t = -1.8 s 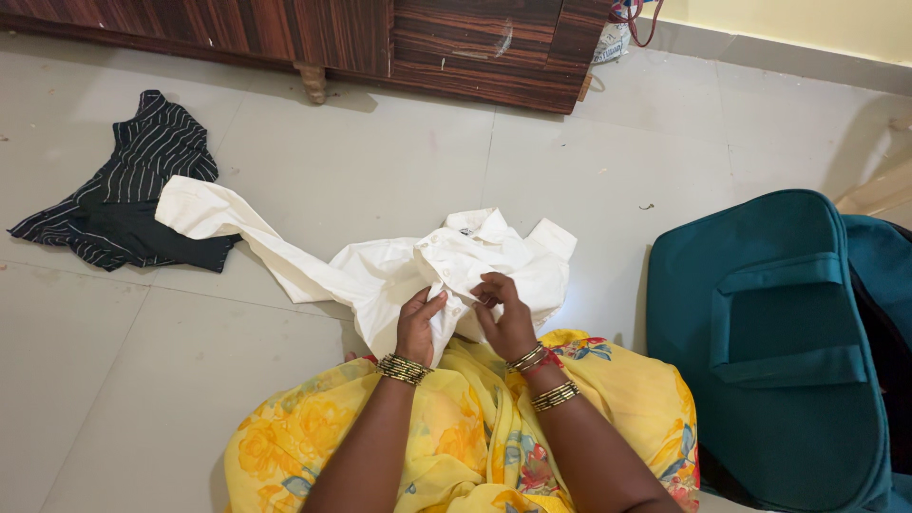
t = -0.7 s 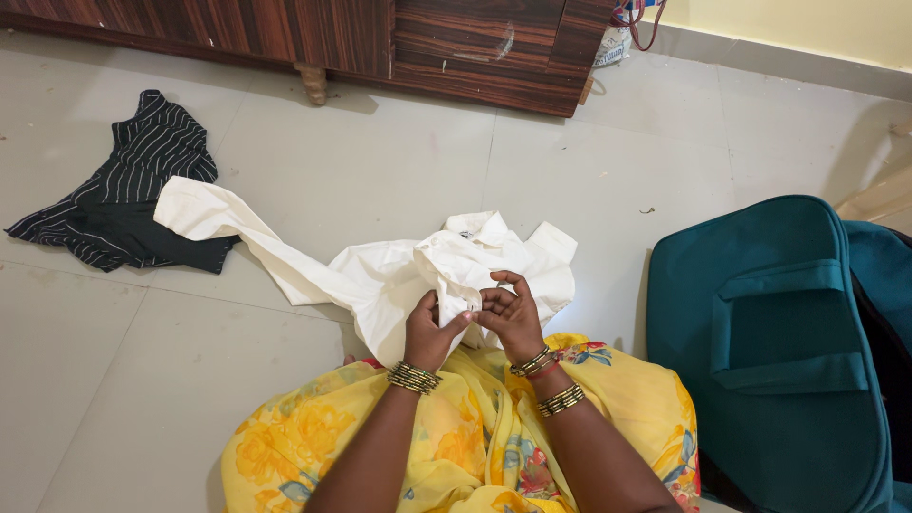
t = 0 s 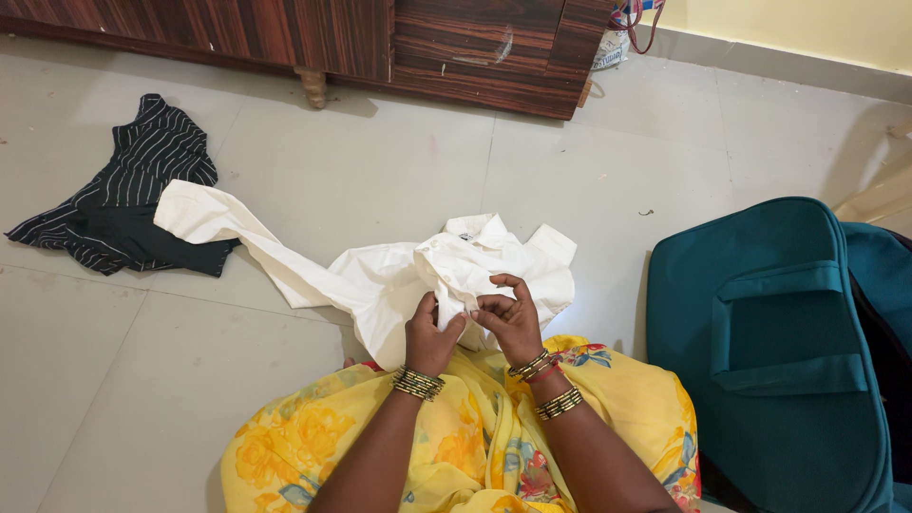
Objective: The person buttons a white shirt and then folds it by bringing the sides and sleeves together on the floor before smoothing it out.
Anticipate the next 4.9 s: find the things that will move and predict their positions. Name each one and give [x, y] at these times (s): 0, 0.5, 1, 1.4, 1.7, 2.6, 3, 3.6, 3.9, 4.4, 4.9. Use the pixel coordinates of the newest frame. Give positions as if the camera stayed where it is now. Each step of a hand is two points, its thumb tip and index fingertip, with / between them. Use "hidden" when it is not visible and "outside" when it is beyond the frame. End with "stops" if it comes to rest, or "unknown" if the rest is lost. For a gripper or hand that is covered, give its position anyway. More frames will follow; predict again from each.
left hand: [463, 314]/[453, 298] [466, 314]/[453, 298] [464, 309]/[454, 295] [465, 310]/[449, 294] [465, 311]/[451, 292] [463, 314]/[452, 296] [452, 310]/[438, 292] [470, 312]/[448, 289] [477, 318]/[471, 315] [445, 300]/[452, 294] [453, 317]/[452, 293]
right hand: [476, 315]/[493, 280] [475, 316]/[491, 282] [476, 313]/[494, 279] [481, 308]/[506, 276] [477, 310]/[500, 277] [471, 317]/[493, 281] [465, 319]/[486, 283] [479, 310]/[498, 274] [485, 308]/[502, 272] [460, 330]/[476, 290] [475, 319]/[485, 286]

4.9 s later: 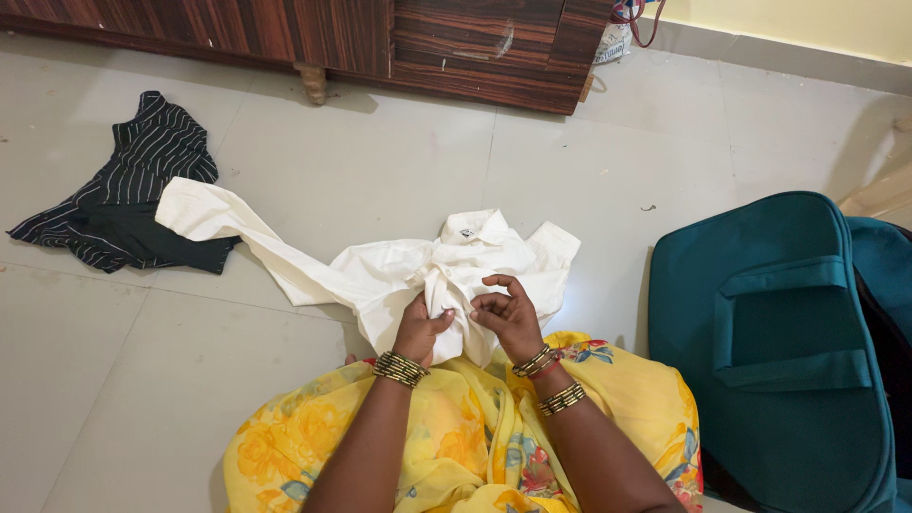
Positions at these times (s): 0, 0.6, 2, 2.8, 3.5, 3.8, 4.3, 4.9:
left hand: [454, 313]/[452, 289] [464, 313]/[449, 283] [464, 309]/[449, 287] [462, 312]/[451, 291] [456, 306]/[434, 287] [451, 307]/[429, 286] [458, 312]/[442, 280] [480, 374]/[474, 362]
right hand: [475, 315]/[485, 282] [474, 312]/[488, 280] [485, 303]/[495, 275] [471, 314]/[491, 278] [463, 317]/[479, 292] [463, 317]/[485, 281] [476, 314]/[483, 286] [474, 361]/[470, 348]

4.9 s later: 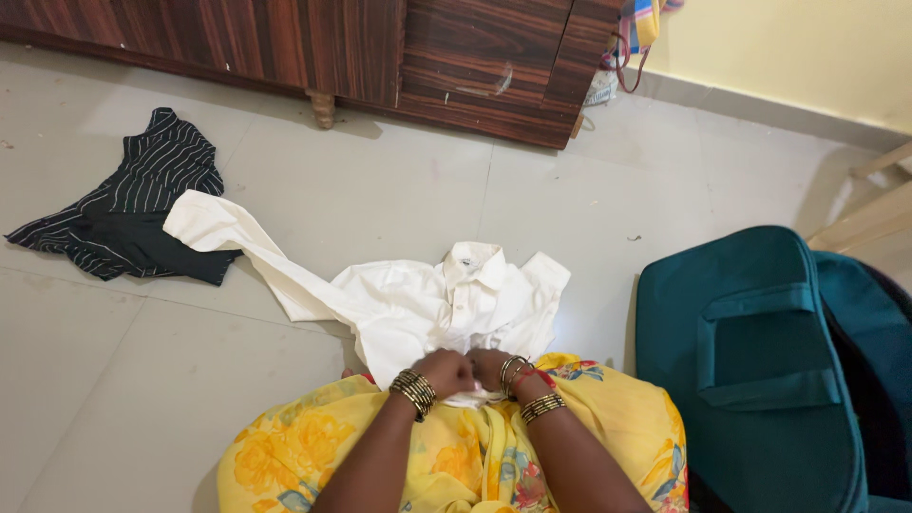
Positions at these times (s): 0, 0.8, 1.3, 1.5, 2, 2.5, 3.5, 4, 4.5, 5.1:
white long-sleeved shirt: [439, 306] [425, 314] [455, 317] [453, 317] [458, 329] [447, 321] [443, 326] [443, 317] stops
left hand: [480, 388]/[474, 377] [457, 383]/[459, 378] [451, 314]/[447, 315] [459, 323]/[443, 326] [450, 324]/[440, 330] [452, 334]/[453, 341] [476, 359]/[469, 356] [468, 344]/[468, 332] stops
right hand: [472, 378]/[468, 366] [458, 301]/[466, 279] [491, 361]/[500, 352] [493, 369]/[497, 365] [495, 373]/[509, 336] [489, 357]/[487, 347] [489, 348]/[492, 341] [498, 341]/[510, 333] [503, 337]/[516, 327] [484, 348]/[503, 327]

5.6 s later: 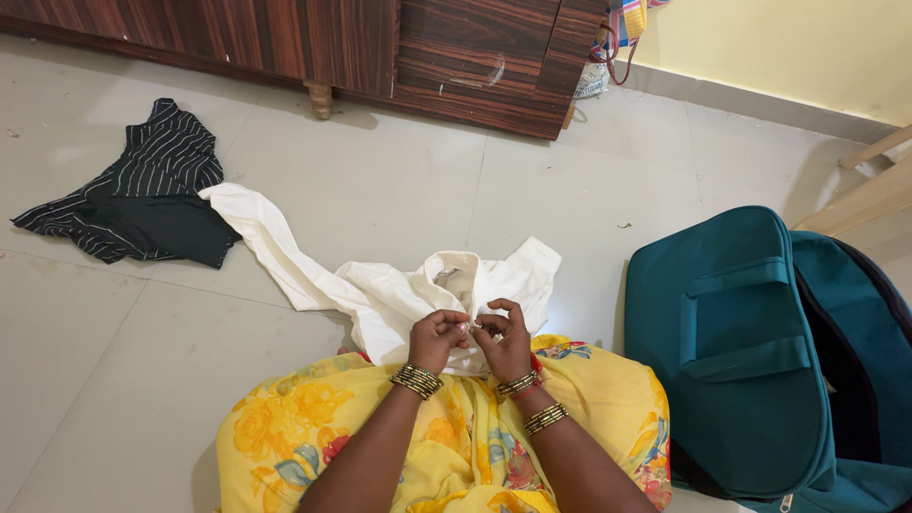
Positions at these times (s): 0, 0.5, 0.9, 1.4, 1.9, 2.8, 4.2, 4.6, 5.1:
left hand: [464, 325]/[466, 320] [461, 324]/[463, 319] [461, 323]/[459, 318] [462, 323]/[461, 320] [468, 331]/[463, 328] [461, 330]/[447, 322] [459, 326]/[445, 314] [459, 333]/[449, 314] [469, 352]/[455, 326]
right hand: [475, 330]/[492, 307] [474, 330]/[494, 306] [473, 331]/[493, 308] [480, 328]/[496, 307] [471, 335]/[492, 313] [459, 340]/[480, 319] [467, 332]/[484, 305] [468, 341]/[487, 300] [472, 353]/[488, 311]

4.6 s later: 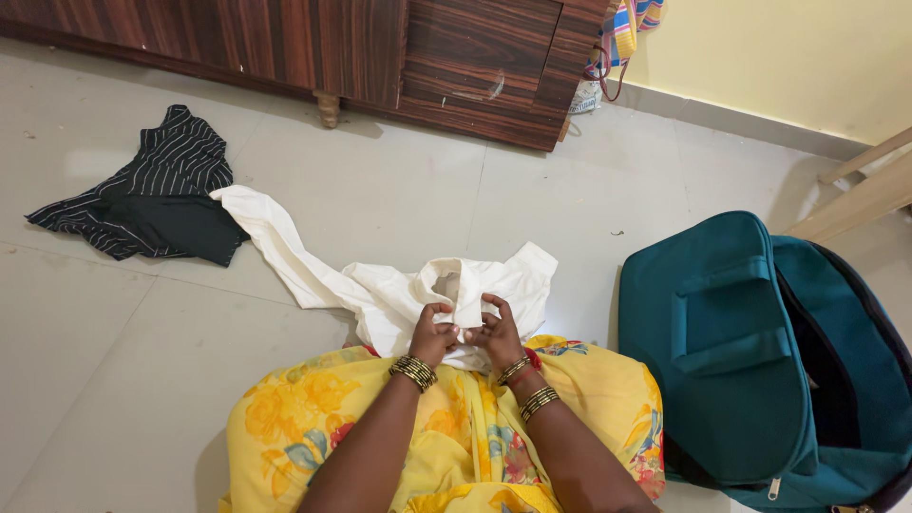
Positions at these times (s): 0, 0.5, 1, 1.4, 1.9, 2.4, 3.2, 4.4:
white long-sleeved shirt: [439, 298] [434, 307] [432, 302] [431, 307] [437, 312] [437, 268] [489, 139] [640, 150]
left hand: [457, 329]/[448, 311] [467, 347]/[453, 322] [443, 336]/[445, 313] [407, 275]/[399, 253] [409, 291]/[404, 282] [362, 210]/[353, 210] outside outside
right hand: [467, 335]/[484, 297] [470, 347]/[485, 307] [503, 299]/[489, 267] [507, 279]/[507, 272] [515, 307]/[509, 273] [547, 239]/[549, 234] [754, 102]/[770, 64] unknown

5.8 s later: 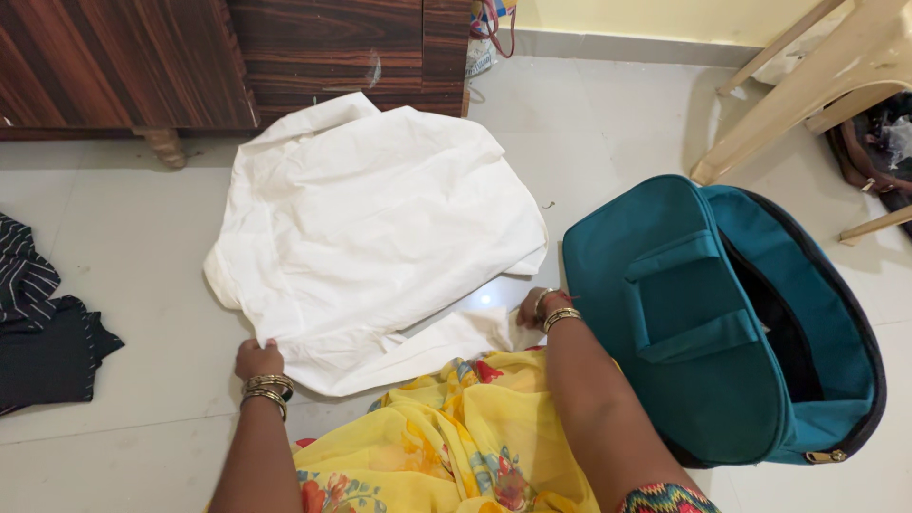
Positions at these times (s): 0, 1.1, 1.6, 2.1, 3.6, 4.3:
white long-sleeved shirt: [382, 235] [379, 238] [373, 240] [373, 251] [375, 238] [378, 245]
left hand: [276, 338]/[268, 346] [293, 354]/[280, 355] [288, 361]/[246, 365] [328, 379]/[315, 361] [372, 368]/[367, 340] [331, 355]/[274, 321]
right hand: [526, 296]/[534, 284] [543, 259]/[548, 260] [464, 343]/[454, 333] [449, 357]/[439, 348] [552, 258]/[560, 256] [352, 350]/[346, 310]

